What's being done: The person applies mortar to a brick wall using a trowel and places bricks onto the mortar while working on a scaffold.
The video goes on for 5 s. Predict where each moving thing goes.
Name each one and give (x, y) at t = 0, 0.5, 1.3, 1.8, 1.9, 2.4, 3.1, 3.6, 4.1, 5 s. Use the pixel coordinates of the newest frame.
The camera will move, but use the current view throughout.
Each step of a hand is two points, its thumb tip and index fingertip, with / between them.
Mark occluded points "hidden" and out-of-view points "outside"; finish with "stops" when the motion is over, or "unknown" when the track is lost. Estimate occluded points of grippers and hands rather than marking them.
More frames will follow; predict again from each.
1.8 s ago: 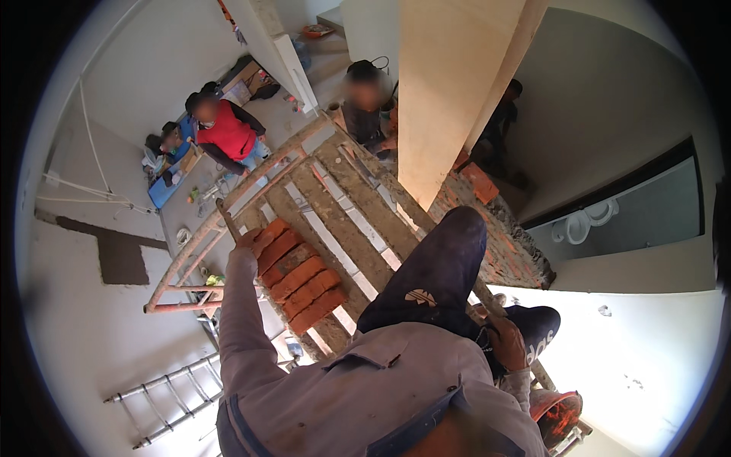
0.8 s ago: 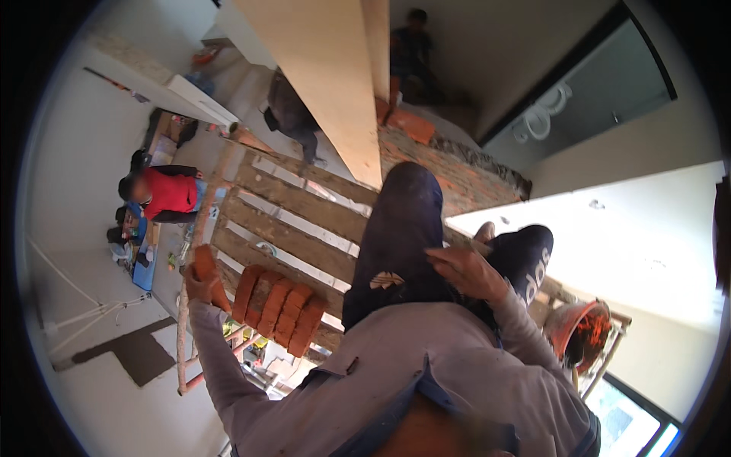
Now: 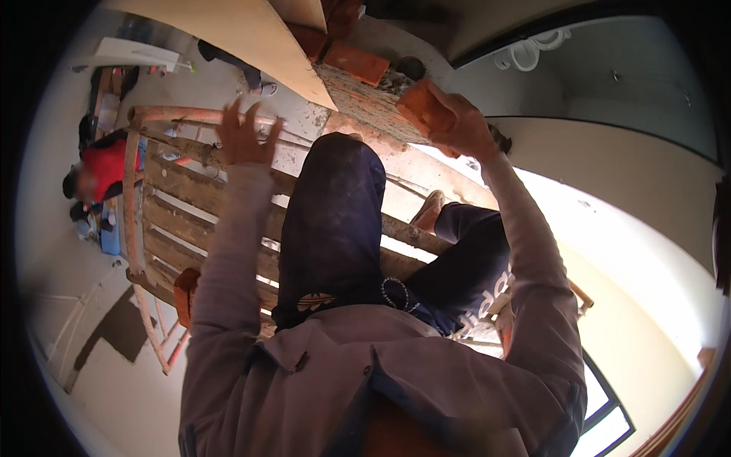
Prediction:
red clay brick: (427, 112) (405, 86) (403, 86) (406, 91) stops
wooden-handled trowel: (526, 353) (526, 353) (526, 353) (526, 353) (526, 353) (526, 353) (526, 353) (526, 353) (562, 396) (402, 108)
left hand: (286, 132)/(266, 115) (266, 148)/(258, 138) (268, 150)/(259, 137) (268, 152)/(260, 141) (268, 153)/(260, 141) (270, 150)/(262, 139) (265, 147)/(261, 138) (257, 120)/(252, 112) (267, 111)/(262, 111) (274, 136)/(272, 138)
right hand: (432, 137)/(430, 84) (413, 109)/(404, 71) (418, 106)/(405, 72) (429, 113)/(419, 81) (429, 113)/(420, 81) (428, 112)/(416, 87) (490, 156)/(495, 139) (545, 365)/(549, 360) (554, 405)/(557, 403) (409, 131)/(412, 124)

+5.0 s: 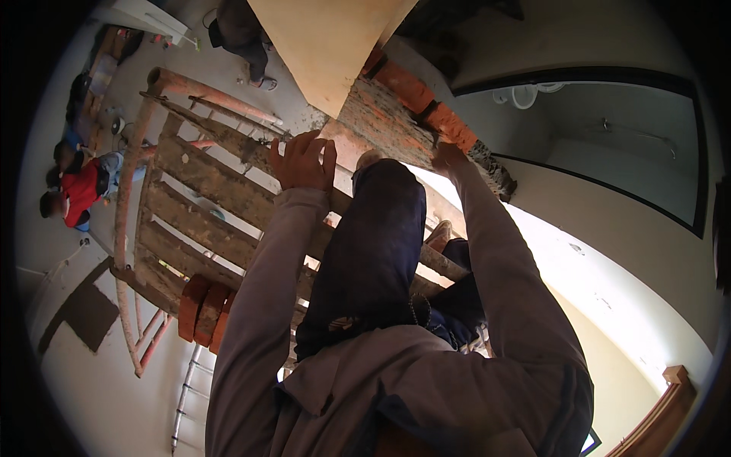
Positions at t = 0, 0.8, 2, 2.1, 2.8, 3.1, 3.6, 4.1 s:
wooden-handled trowel: (436, 139) (467, 112) (521, 202) (520, 212) (513, 251) (508, 266) (576, 376) (514, 368)
red clay brick: hidden hidden (234, 61) (234, 61) (114, 234) (160, 291) (170, 305) (170, 305)
left hand: (330, 143)/(323, 144) (327, 148)/(323, 145) (235, 62)/(236, 5) (232, 66)/(235, 12) (98, 220)/(101, 196) (160, 291)/(129, 263) (130, 196)/(129, 177) (201, 94)/(213, 95)
right hand: (438, 162)/(439, 155) (475, 125)/(479, 126) (513, 256)/(515, 227) (511, 260)/(513, 235) (507, 277)/(507, 255) (504, 286)/(505, 262) (543, 405)/(557, 387) (507, 384)/(513, 378)

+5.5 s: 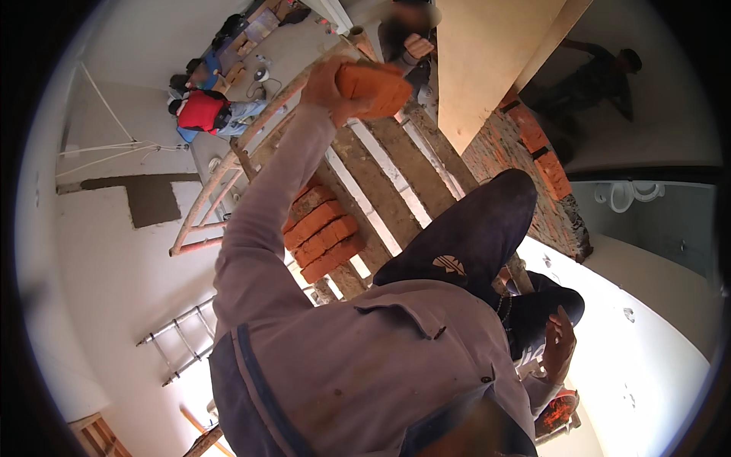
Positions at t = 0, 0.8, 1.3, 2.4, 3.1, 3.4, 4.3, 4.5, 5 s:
pair of red clay bricks: (372, 89) (309, 114) (321, 118) (329, 129) (352, 147) (345, 153) outside (462, 431) (489, 426)
left hand: (371, 101)/(356, 61) (292, 135)/(291, 97) (317, 129)/(317, 94) (359, 133)/(352, 90) (359, 151)/(337, 124) (360, 147)/(347, 118) (539, 344)/(555, 320) (548, 243)/(564, 214) (451, 156)/(451, 136)
right hand: (553, 325)/(562, 308) (538, 305)/(543, 282) (539, 301)/(543, 278) (507, 295)/(514, 278) (509, 295)/(516, 275) (496, 294)/(505, 271) (463, 453)/outside (457, 422)/(476, 437) (502, 379)/(530, 385)

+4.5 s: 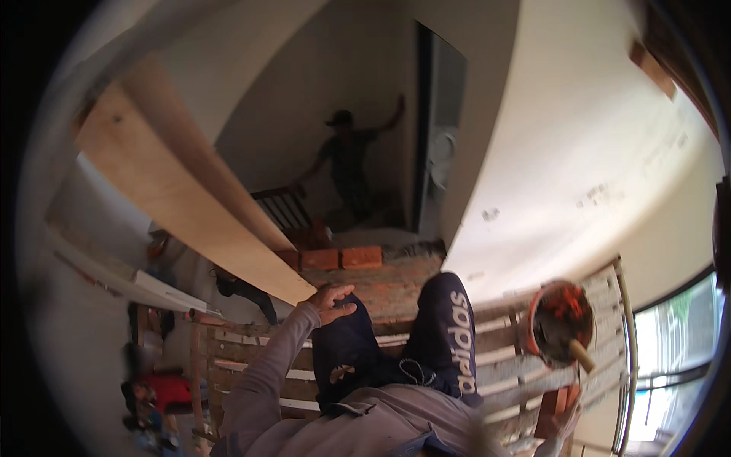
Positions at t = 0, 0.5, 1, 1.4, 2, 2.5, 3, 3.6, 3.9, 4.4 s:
pair of red clay bricks: (556, 411) (542, 389) (542, 389) (542, 389) (542, 389) (542, 389) (542, 389) (542, 389) (542, 389) hidden
left hand: (357, 311)/(353, 288) (288, 343)/(284, 333) (256, 349)/(244, 349) (264, 350)/(246, 352) (266, 354)/(249, 354) (263, 354)/(245, 355) (277, 349)/(263, 348) (267, 340)/(259, 341) (261, 360)/(248, 362) (272, 361)/(255, 361)
right hand: (550, 413)/(579, 391) (507, 367)/(526, 338) (478, 351)/(491, 324) (471, 344)/(484, 320) (469, 342)/(480, 317) (466, 346)/(479, 321) (470, 354)/(477, 333) (463, 352)/(473, 331) (457, 343)/(467, 322) (460, 340)/(469, 319)

